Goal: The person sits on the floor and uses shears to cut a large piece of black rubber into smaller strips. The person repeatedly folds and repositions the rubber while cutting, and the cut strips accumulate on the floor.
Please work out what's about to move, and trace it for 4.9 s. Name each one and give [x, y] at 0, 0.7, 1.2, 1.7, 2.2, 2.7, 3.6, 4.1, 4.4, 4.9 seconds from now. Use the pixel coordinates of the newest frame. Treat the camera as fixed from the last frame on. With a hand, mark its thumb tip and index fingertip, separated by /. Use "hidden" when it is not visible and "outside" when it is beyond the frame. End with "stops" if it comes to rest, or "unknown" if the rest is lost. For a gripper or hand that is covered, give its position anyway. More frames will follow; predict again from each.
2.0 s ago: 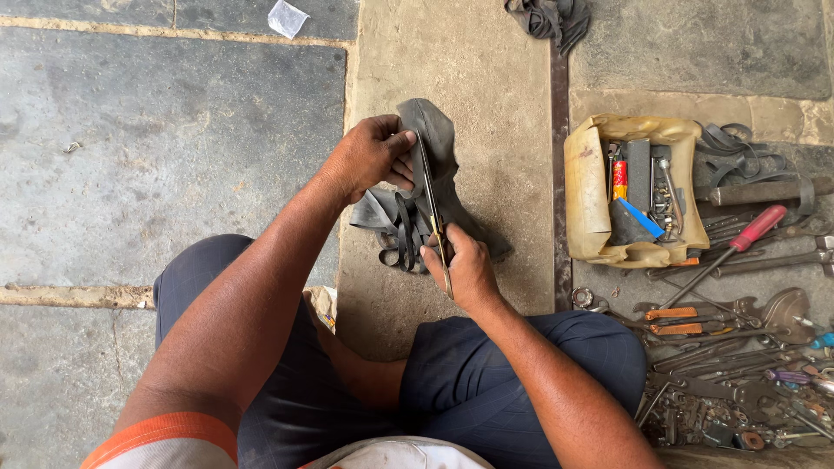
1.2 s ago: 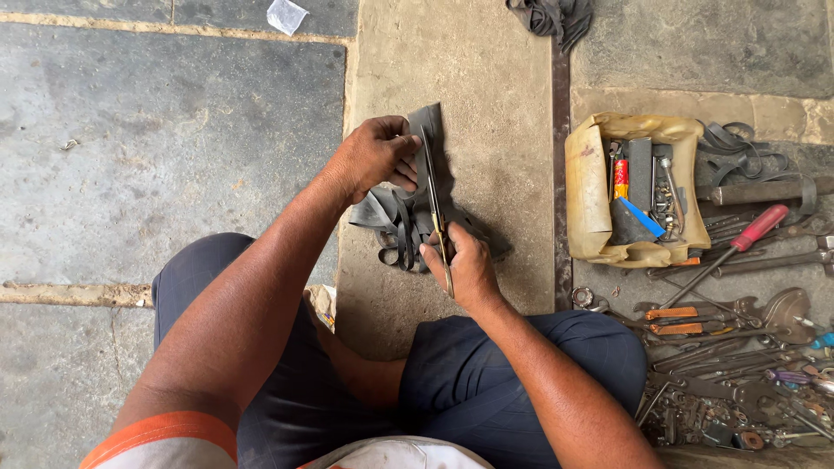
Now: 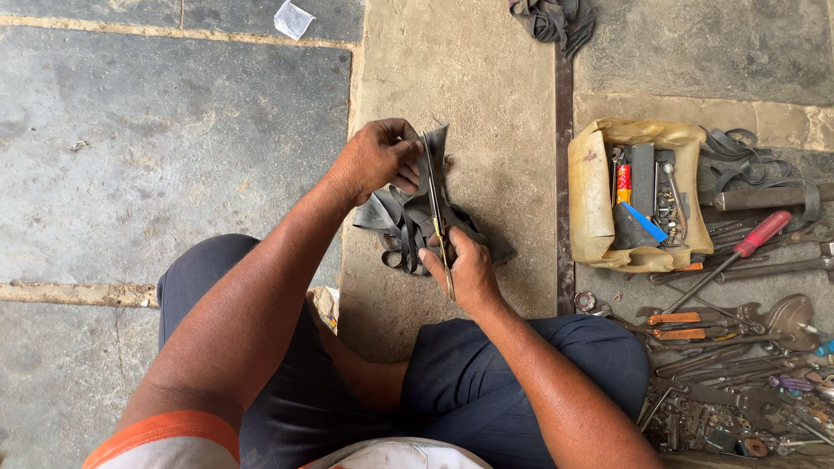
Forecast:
metal shears with brass handles: [438, 224] [437, 223] [443, 216] [439, 219] [434, 222] [521, 200] [518, 205] [528, 194] [529, 197] [523, 201]
long thin black rubber strip: [404, 238] [403, 242] [401, 238] [399, 237] [397, 238] [401, 233] [407, 233] [416, 197] [457, 181] [510, 160]
left hand: [418, 142]/[418, 154] [416, 148]/[418, 157] [422, 155]/[419, 161] [424, 173]/[416, 177] [420, 171]/[412, 172] [398, 175]/[400, 184] [406, 230]/[402, 223] [415, 124]/[393, 111] unknown
right hand: [422, 252]/[435, 245] [423, 251]/[435, 245] [421, 244]/[436, 236] [419, 248]/[432, 241] [421, 248]/[433, 245] [499, 228]/[534, 218] [501, 232]/[535, 217] [507, 216]/[539, 212] [508, 218]/[538, 213] [502, 218]/[533, 216]

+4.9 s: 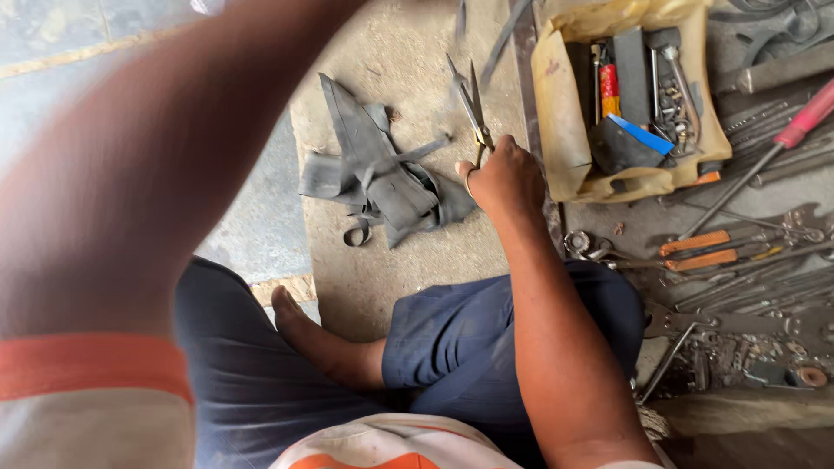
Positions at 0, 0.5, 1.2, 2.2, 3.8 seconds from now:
metal shears with brass handles: [483, 137] [480, 134] [476, 135] [474, 138] [503, 111]
long thin black rubber strip: [456, 91] [492, 56] [492, 56] [436, 88] hidden
left hand: [392, 51]/[367, 44] [376, 206]/[376, 203] [382, 204]/[376, 185] [352, 165]/[367, 169] unknown
right hand: [460, 164]/[501, 152] [457, 165]/[495, 151] [454, 165]/[493, 154] [455, 168]/[494, 155] [471, 142]/[510, 138]

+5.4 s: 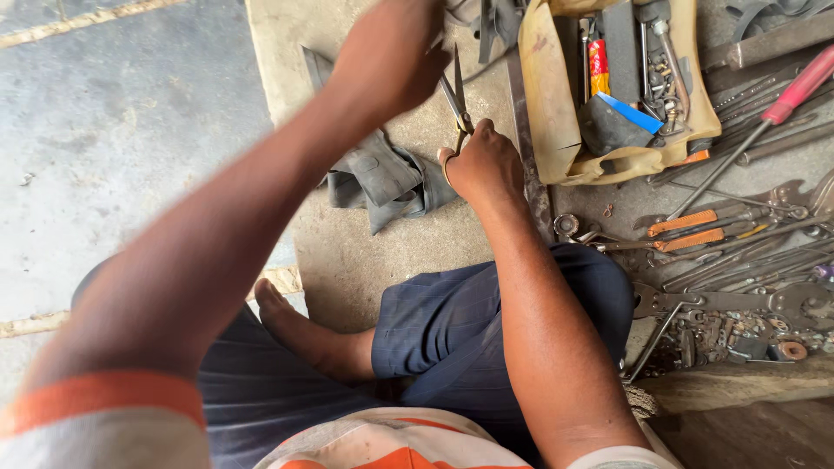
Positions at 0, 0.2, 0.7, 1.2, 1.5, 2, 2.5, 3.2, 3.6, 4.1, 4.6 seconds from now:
metal shears with brass handles: [464, 122] [466, 122] [465, 123] [465, 125] [464, 122] [444, 93] [466, 80] [492, 69] [461, 92] [456, 72] [492, 71]
long wide black rubber band: [420, 195] [420, 195] [409, 183] [399, 188] [371, 151] [388, 144] [425, 147] [426, 168] [403, 167] [395, 152] [411, 164]
left hand: [426, 73]/[405, 71] [392, 198]/[380, 191] [397, 203]/[388, 153] [381, 197]/[377, 184] [329, 113]/[347, 107] [336, 107]/[361, 88] [386, 160]/[393, 126] [404, 175]/[423, 173] [374, 176]/[391, 141] [375, 145]/[352, 130] [374, 152]/[358, 145]
right hand: [444, 150]/[483, 137] [446, 149]/[485, 133] [447, 150]/[484, 136] [446, 151]/[484, 136] [446, 150]/[483, 136] [422, 120]/[430, 105] [443, 117]/[452, 88] [464, 90]/[478, 78] [441, 111]/[449, 110] [430, 117]/[438, 85] [468, 111]/[498, 97]

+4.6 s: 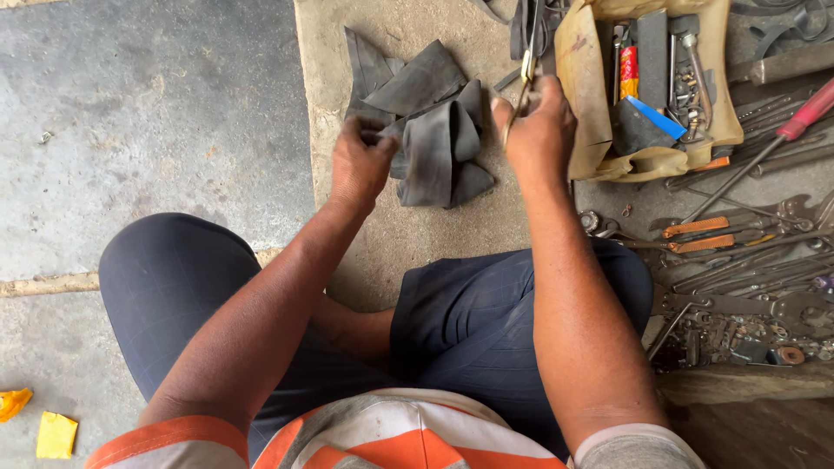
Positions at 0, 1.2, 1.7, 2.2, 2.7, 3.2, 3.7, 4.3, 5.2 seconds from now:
metal shears with brass handles: [528, 65] [505, 123] [505, 123] [505, 123] [505, 123] [517, 112] [528, 113] [416, 119] [335, 172]
long wide black rubber band: [433, 154] [420, 145] [467, 144] [424, 138] [393, 122] [346, 65] [344, 68] [308, 46] [343, 63]
left hand: [397, 139]/[381, 131] [388, 86]/[389, 87] [467, 204]/[466, 197] [389, 108]/[399, 104] [364, 82]/[360, 58] [315, 60]/[311, 29] [325, 70]/[323, 36] [293, 49]/[284, 22] [335, 87]/[330, 33]
right hand: [496, 104]/[526, 93] [425, 139]/[416, 122] [498, 84]/[482, 57] [436, 151]/[432, 134] [511, 121]/[523, 108] [535, 144]/[553, 113] [540, 133]/[550, 123] [437, 157]/[447, 132] [368, 207]/[393, 183]

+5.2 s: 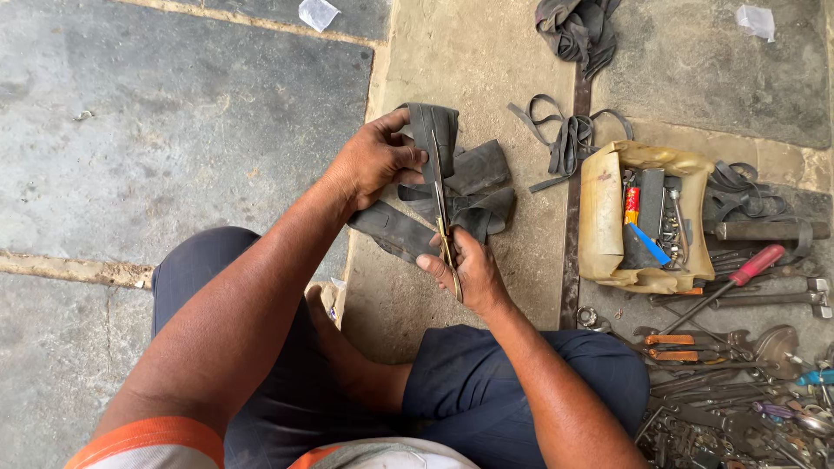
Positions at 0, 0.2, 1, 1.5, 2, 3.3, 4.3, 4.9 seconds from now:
long wide black rubber band: [433, 141] [434, 139] [432, 137] [434, 140] [442, 145] [448, 164] stops
left hand: [424, 156]/[427, 116] [424, 156]/[425, 114] [422, 154]/[423, 111] [424, 160]/[425, 116] [430, 165]/[431, 121] [435, 171]/[444, 142] [433, 170]/[442, 137] [436, 170]/[442, 144]

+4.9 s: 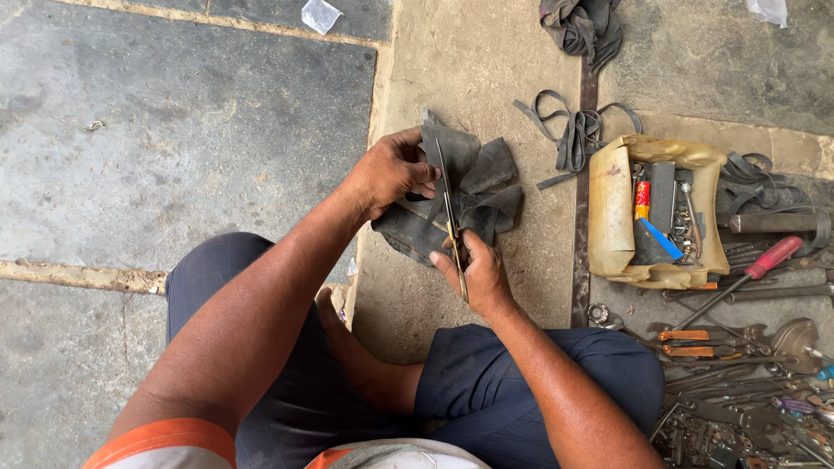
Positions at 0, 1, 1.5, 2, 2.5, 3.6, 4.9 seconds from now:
left hand: [439, 174]/[444, 148] [433, 170]/[437, 136] [438, 175]/[444, 142] [430, 159]/[436, 133] [435, 174]/[443, 143] [430, 164]/[439, 133] [429, 158]/[437, 132]

